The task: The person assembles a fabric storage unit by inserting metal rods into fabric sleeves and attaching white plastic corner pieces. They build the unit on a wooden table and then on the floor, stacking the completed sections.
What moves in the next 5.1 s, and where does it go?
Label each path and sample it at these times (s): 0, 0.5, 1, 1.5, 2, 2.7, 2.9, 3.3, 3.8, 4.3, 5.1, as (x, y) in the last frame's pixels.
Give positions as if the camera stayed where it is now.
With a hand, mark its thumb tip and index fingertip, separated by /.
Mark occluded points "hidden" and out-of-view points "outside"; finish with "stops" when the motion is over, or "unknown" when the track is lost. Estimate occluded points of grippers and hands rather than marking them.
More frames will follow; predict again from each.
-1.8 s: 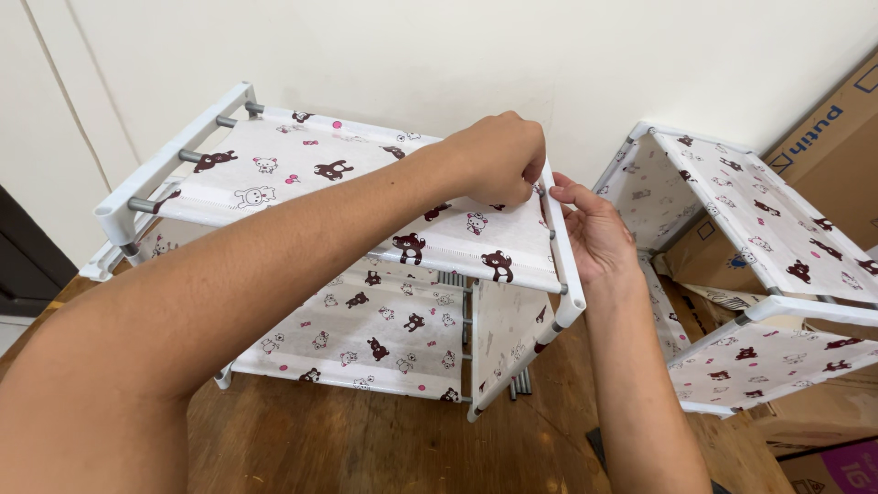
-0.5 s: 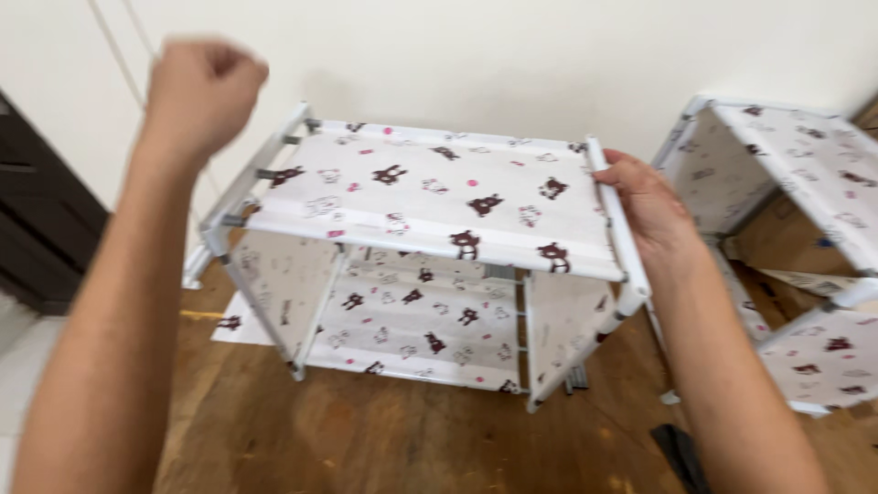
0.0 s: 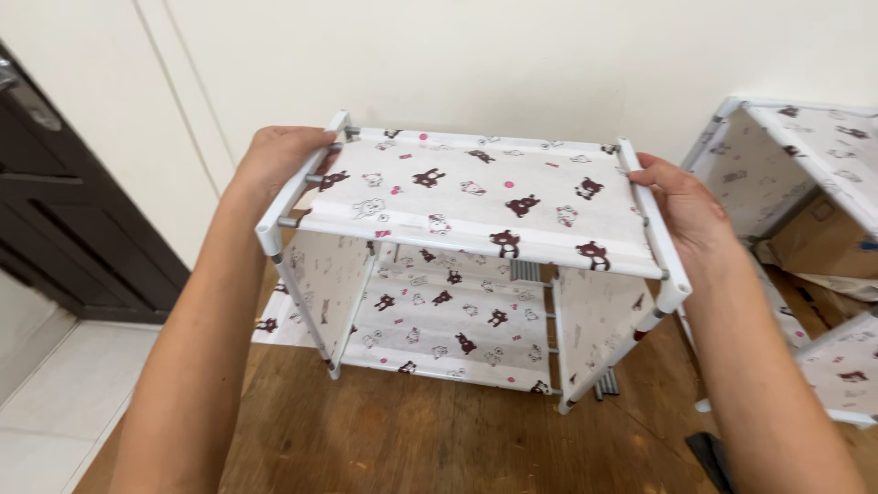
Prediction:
left hand: (330, 131)/(335, 149) (336, 141)/(333, 143) (338, 140)/(336, 141) (340, 139)/(337, 140) (319, 131)/(327, 136) (323, 128)/(328, 139) (327, 133)/(333, 140) (329, 130)/(334, 140) (332, 117)/(331, 107) (324, 111)/(346, 102) (324, 118)/(351, 99)
right hand: (630, 175)/(617, 155) (650, 178)/(633, 162) (636, 170)/(634, 160) (629, 163)/(632, 160) (643, 146)/(623, 161) (655, 145)/(624, 159) (686, 141)/(630, 156) (699, 130)/(644, 156) (412, 114)/(419, 112) (358, 126)/(365, 136) (358, 119)/(356, 126)

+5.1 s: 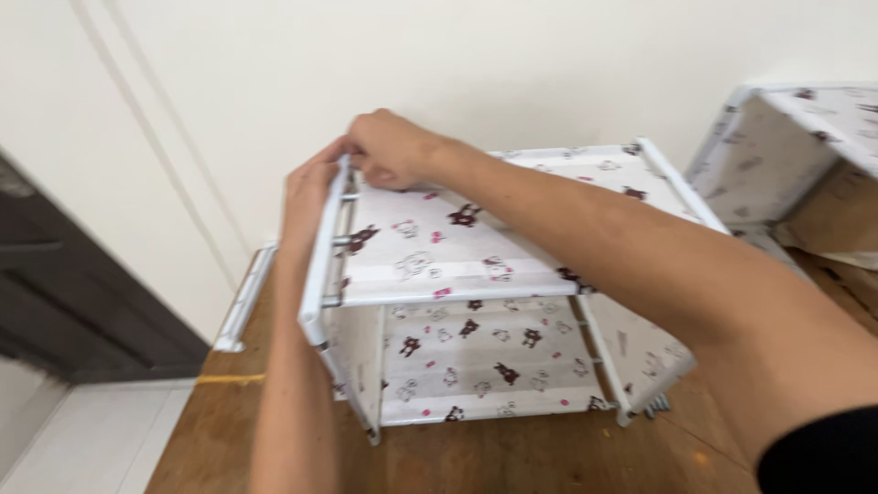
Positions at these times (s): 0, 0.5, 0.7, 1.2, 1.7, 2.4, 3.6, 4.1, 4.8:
bear-print fabric shelf unit: (494, 281) (484, 291) (488, 288) (504, 292) (500, 296) (354, 304) (362, 328) stops
pair of short gray metal rods: hidden hidden hidden hidden hidden (668, 360) (598, 294) (638, 314) (607, 317)
left hand: (333, 167)/(358, 141) (334, 163)/(347, 140) (330, 165)/(345, 142) (277, 226)/(306, 203) (334, 339)/(330, 332) (106, 423)/(148, 418) outside (539, 403)/(530, 394) (278, 472)/(238, 465)
right hand: (369, 163)/(366, 170) (383, 157)/(380, 168) (378, 154)/(375, 165) (546, 86)/(535, 62) (764, 278)/(692, 268) (663, 270)/(635, 271) (610, 323)/(601, 328) (639, 336)/(631, 343) (632, 392)/(614, 374)

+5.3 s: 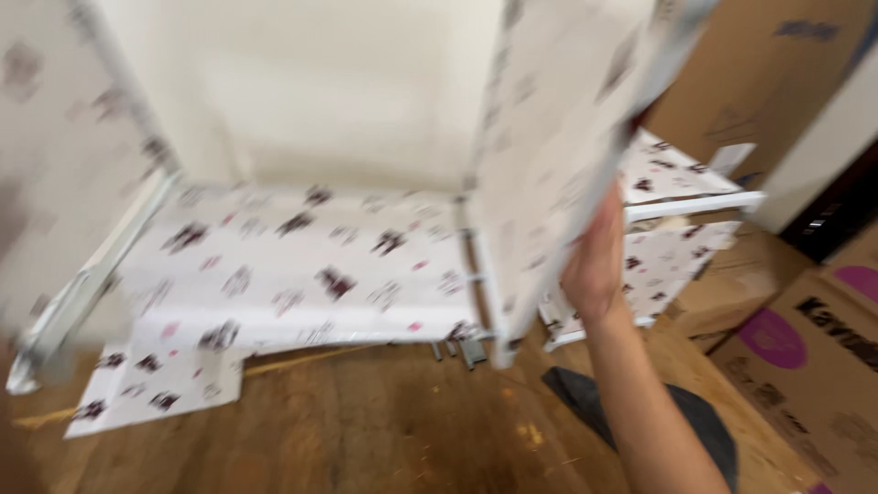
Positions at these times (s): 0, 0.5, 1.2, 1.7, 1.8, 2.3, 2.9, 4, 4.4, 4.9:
bear-print fabric shelf unit: (316, 151) (753, 59) (761, 42) (769, 43) (750, 44) (738, 58) (724, 61) (718, 65) (587, 127) (587, 127)
right hand: (598, 220)/(559, 164) outside outside outside/(857, 121) outside/(842, 123) outside/(828, 135) (877, 118)/(822, 125) (877, 112)/(849, 115) (787, 163)/outside (409, 322)/(421, 320)

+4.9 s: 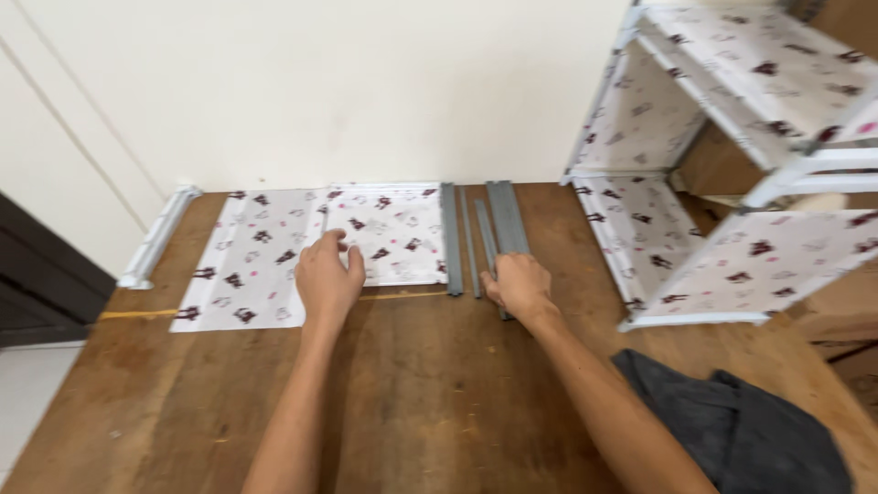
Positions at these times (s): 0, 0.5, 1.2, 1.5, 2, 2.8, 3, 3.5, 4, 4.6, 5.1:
bear-print fabric shelf unit: (768, 62) (768, 62) (768, 62) (768, 62) (768, 62) (768, 62) (768, 62) (768, 62) (768, 62) outside outside
bear-print fabric shelf unit: (713, 192) (713, 192) (713, 192) (713, 192) (713, 192) (713, 192) (713, 192) (713, 192) (713, 192) (741, 206) (507, 129)
white plastic connector bar: (163, 236) (163, 236) (163, 236) (144, 244) (330, 235) (362, 256) (371, 254) (385, 257) (401, 261) (401, 261) hidden
left hand: (359, 250)/(346, 236) (354, 291)/(356, 282) (149, 257)/(117, 250) (119, 278)/(108, 285) (290, 264)/(283, 262) (358, 281)/(347, 283) (371, 285)/(356, 286) (381, 289)/(366, 279) (731, 210)/(692, 155) (818, 97)/(783, 91) unknown
right hand: (486, 275)/(499, 273) (467, 273)/(476, 273) (501, 269)/(521, 253) (504, 273)/(523, 257) (528, 261)/(537, 256) (526, 258)/(532, 254) (523, 258)/(531, 255) (594, 221)/(594, 212) outside outside outside

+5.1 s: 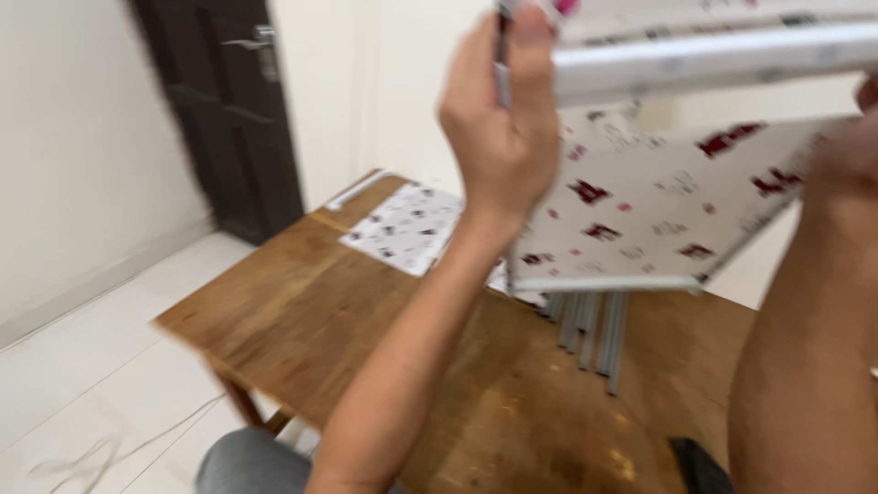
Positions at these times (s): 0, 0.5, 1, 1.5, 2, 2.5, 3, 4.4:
bear-print fabric shelf unit: (700, 27) (41, 115) outside (73, 169) (173, 247) (179, 256) (148, 251) (73, 384)
bear-print fabric shelf unit: (658, 199) (151, 224) (85, 303) (147, 308) (193, 367) (206, 361) (243, 316) (243, 316)
left hand: (525, 39)/(541, 63) outside outside outside (69, 296)/(78, 300) (100, 312)/(105, 314) (57, 292)/(67, 290) outside
right hand: outside/(779, 6) (147, 48)/(151, 62) outside/(10, 181) (89, 208)/(93, 216) (156, 288)/(159, 290) (162, 311)/(165, 310) (134, 292)/(137, 283) (74, 333)/(79, 329)

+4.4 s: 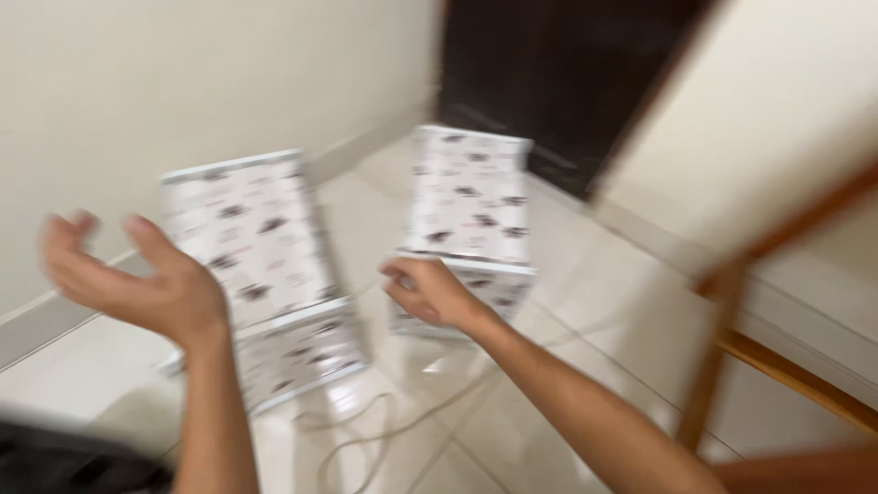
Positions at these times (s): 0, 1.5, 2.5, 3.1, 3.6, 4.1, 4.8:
pair of short gray metal rods: hidden outside outside outside hidden outside (661, 248)
left hand: (142, 234)/(81, 231) outside outside outside outside outside (622, 303)/(621, 323)
right hand: (390, 286)/(388, 273) outside outside outside unknown

